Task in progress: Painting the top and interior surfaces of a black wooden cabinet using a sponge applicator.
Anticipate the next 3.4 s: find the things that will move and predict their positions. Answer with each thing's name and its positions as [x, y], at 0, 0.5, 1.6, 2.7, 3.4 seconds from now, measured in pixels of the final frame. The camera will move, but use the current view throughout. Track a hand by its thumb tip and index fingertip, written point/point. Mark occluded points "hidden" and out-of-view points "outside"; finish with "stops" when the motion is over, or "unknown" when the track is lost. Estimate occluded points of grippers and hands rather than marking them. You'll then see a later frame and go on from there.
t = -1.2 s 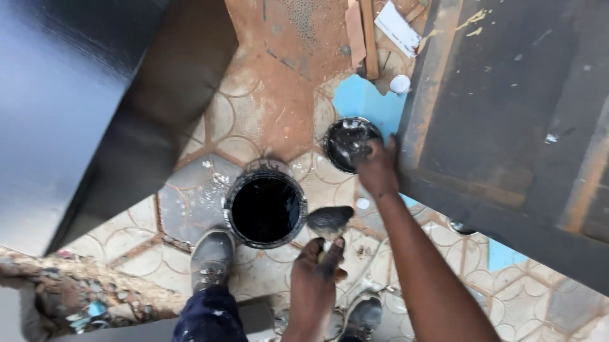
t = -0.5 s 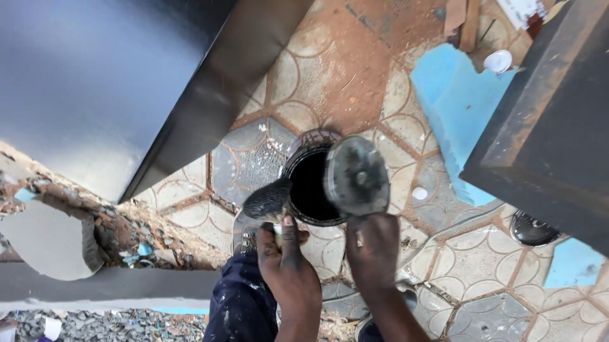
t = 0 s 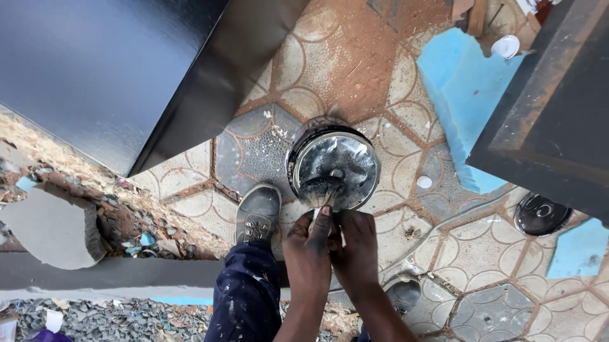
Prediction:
left hand: [326, 210]/[332, 222] [301, 240]/[338, 254] unknown
right hand: [336, 228]/[331, 219] [355, 268]/[350, 268] unknown

